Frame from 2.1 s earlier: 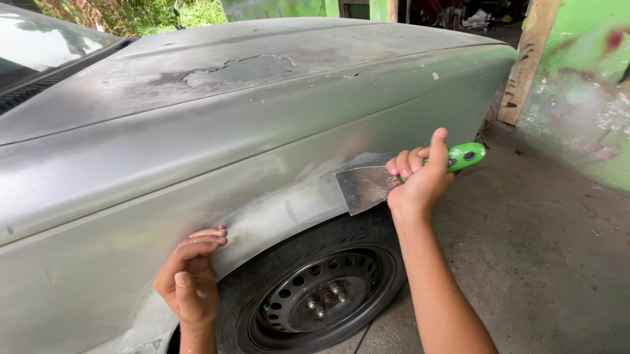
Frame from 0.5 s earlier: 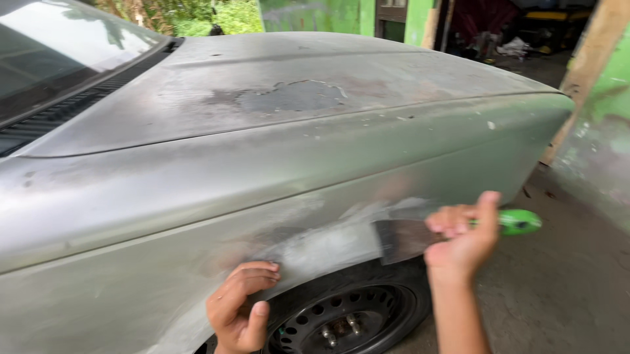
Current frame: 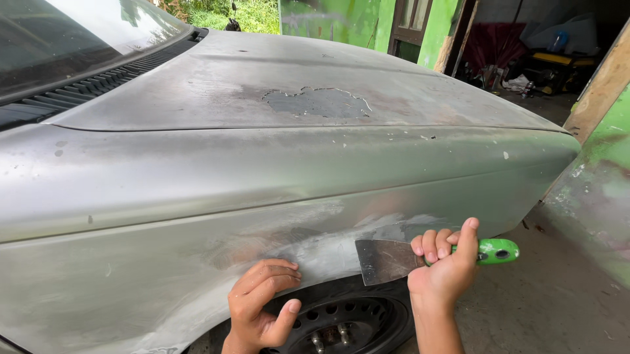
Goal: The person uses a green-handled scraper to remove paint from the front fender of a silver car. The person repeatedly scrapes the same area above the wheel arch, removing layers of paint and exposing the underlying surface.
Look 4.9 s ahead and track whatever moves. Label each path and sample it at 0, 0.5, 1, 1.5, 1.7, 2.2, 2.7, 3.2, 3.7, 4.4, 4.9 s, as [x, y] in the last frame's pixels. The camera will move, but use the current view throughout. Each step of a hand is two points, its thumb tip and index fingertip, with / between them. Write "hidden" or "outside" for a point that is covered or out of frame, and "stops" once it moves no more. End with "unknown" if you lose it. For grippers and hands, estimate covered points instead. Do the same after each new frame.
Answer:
green-handled metal scraper: [433, 256] [460, 255] [432, 281] [431, 305] [408, 307] [396, 311] [393, 304] [389, 304] [394, 301] [390, 314] [400, 305]
left hand: [295, 297]/[298, 289] [294, 295]/[296, 290] [368, 293]/[388, 275] [377, 279]/[395, 272] [359, 281]/[370, 261] [326, 282]/[325, 276] [330, 306]/[325, 304] [304, 296]/[300, 281] [330, 286]/[302, 240] stops
right hand: [477, 222]/[453, 245] [506, 231]/[482, 247] [499, 280]/[457, 272] [452, 343]/[447, 311] [420, 343]/[409, 302] [402, 347]/[398, 312] [399, 333]/[395, 304] [389, 339]/[389, 305] [398, 334]/[395, 303] [395, 348]/[393, 316] [405, 336]/[403, 307]

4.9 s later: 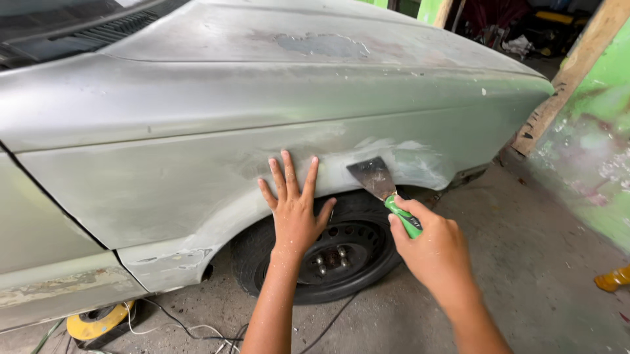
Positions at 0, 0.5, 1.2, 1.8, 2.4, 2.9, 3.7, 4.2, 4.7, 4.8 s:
green-handled metal scraper: [391, 202] [388, 203] [383, 203] [382, 203] [379, 202] [373, 203] [392, 203] [393, 202] [386, 193] [388, 195]
left hand: [334, 197]/[315, 159] [332, 195]/[315, 158] [333, 195]/[316, 158] [329, 195]/[312, 158] [331, 197]/[314, 155] [330, 194]/[314, 158] [329, 198]/[313, 160] [377, 200]/[381, 206] [384, 177]/[402, 193] [388, 179]/[408, 195]
right hand: [394, 220]/[393, 205] [391, 223]/[389, 207] [385, 222]/[382, 207] [387, 221]/[385, 205] [377, 223]/[379, 209] [372, 226]/[374, 206] [393, 222]/[393, 207] [395, 228]/[396, 202] [387, 220]/[390, 194] [389, 221]/[390, 200]

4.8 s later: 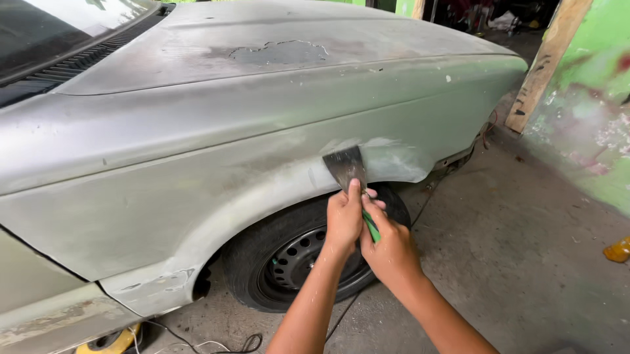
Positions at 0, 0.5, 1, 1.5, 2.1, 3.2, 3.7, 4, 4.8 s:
green-handled metal scraper: [358, 197] [367, 197] [376, 190] [375, 197] [375, 189] [370, 194] [364, 191] [361, 199] [358, 193]
left hand: [356, 180]/[379, 194] [369, 180]/[388, 196] [379, 173]/[398, 187] [377, 179]/[397, 193] [376, 173]/[396, 188] [370, 175]/[393, 189] [366, 171]/[388, 187] [360, 180]/[381, 195] [356, 174]/[379, 191]
right hand: [361, 223]/[361, 201] [371, 226]/[369, 202] [382, 218]/[378, 197] [381, 222]/[378, 202] [379, 215]/[377, 197] [376, 219]/[373, 200] [368, 217]/[366, 196] [366, 225]/[365, 207] [363, 221]/[362, 202]

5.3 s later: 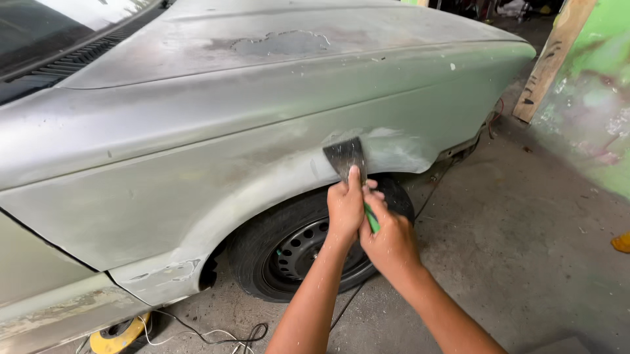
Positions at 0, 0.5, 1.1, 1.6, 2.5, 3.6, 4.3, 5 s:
green-handled metal scraper: [358, 187] [370, 178] [372, 178] [380, 180] [376, 178] [370, 186] [386, 191] [362, 200]
left hand: [360, 168]/[382, 185] [377, 156]/[391, 186] [374, 157]/[390, 179] [378, 159]/[394, 184] [372, 155]/[393, 177] [372, 164]/[394, 185] [362, 187]/[359, 179] [359, 190]/[368, 181]
right hand: [362, 218]/[361, 199] [373, 205]/[371, 187] [377, 203]/[374, 187] [387, 207]/[381, 184] [379, 202]/[376, 181] [378, 218]/[373, 196] [390, 215]/[392, 187] [368, 222]/[369, 204]

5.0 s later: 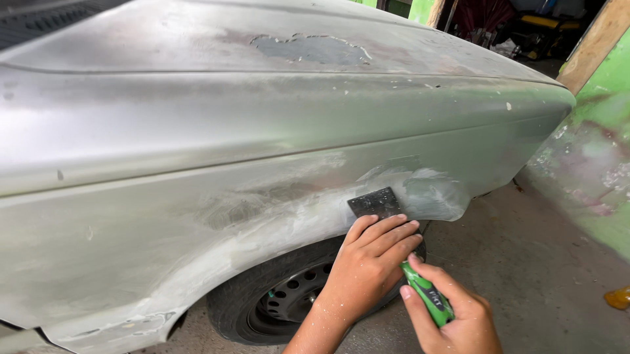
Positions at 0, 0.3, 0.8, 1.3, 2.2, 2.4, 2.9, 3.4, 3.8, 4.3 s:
green-handled metal scraper: [404, 260] [397, 247] [389, 248] [385, 240] [384, 250] [387, 245] [398, 231] [403, 232] [398, 240] [403, 234]
left hand: [403, 248]/[417, 239] [405, 240]/[416, 230] [397, 241]/[404, 234] [391, 237]/[401, 228] [387, 247]/[401, 238] [386, 248]/[401, 233] [399, 231]/[414, 219] [399, 233]/[418, 216] [394, 240]/[413, 226] [402, 233]/[418, 221]
right hand: [408, 289]/[409, 263] [401, 280]/[400, 258] [392, 277]/[392, 256] [390, 272]/[388, 248] [390, 280]/[388, 258] [389, 278]/[389, 255] [402, 263]/[404, 239] [409, 263]/[410, 239] [399, 272]/[399, 249] [408, 263]/[409, 239]

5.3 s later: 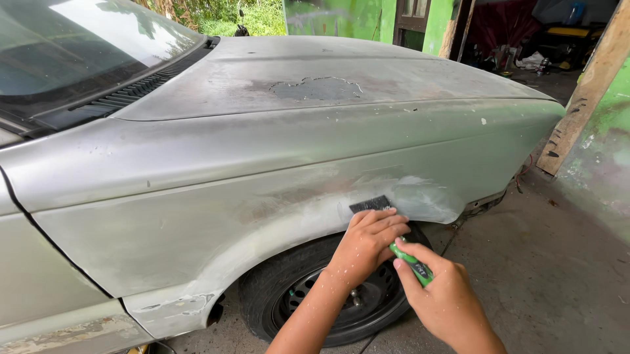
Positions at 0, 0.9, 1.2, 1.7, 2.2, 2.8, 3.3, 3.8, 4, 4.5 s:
green-handled metal scraper: [393, 245] [373, 245] [376, 246] [372, 242] [364, 243] [363, 239] [358, 244] [358, 248] [361, 244] [369, 245]
left hand: [404, 242]/[408, 231] [403, 243]/[382, 242] [396, 238]/[384, 244] [378, 240]/[378, 241] [378, 241]/[374, 244] [369, 239]/[371, 239] [367, 240]/[359, 244] [369, 246]/[360, 247] [369, 242]/[361, 243] [376, 244]/[371, 243]
right hand: [400, 264]/[396, 248] [374, 264]/[374, 254] [378, 266]/[374, 255] [374, 263]/[372, 247] [365, 265]/[363, 248] [365, 263]/[363, 248] [358, 269]/[357, 253] [357, 268]/[358, 253] [361, 266]/[362, 250] [368, 267]/[370, 252]

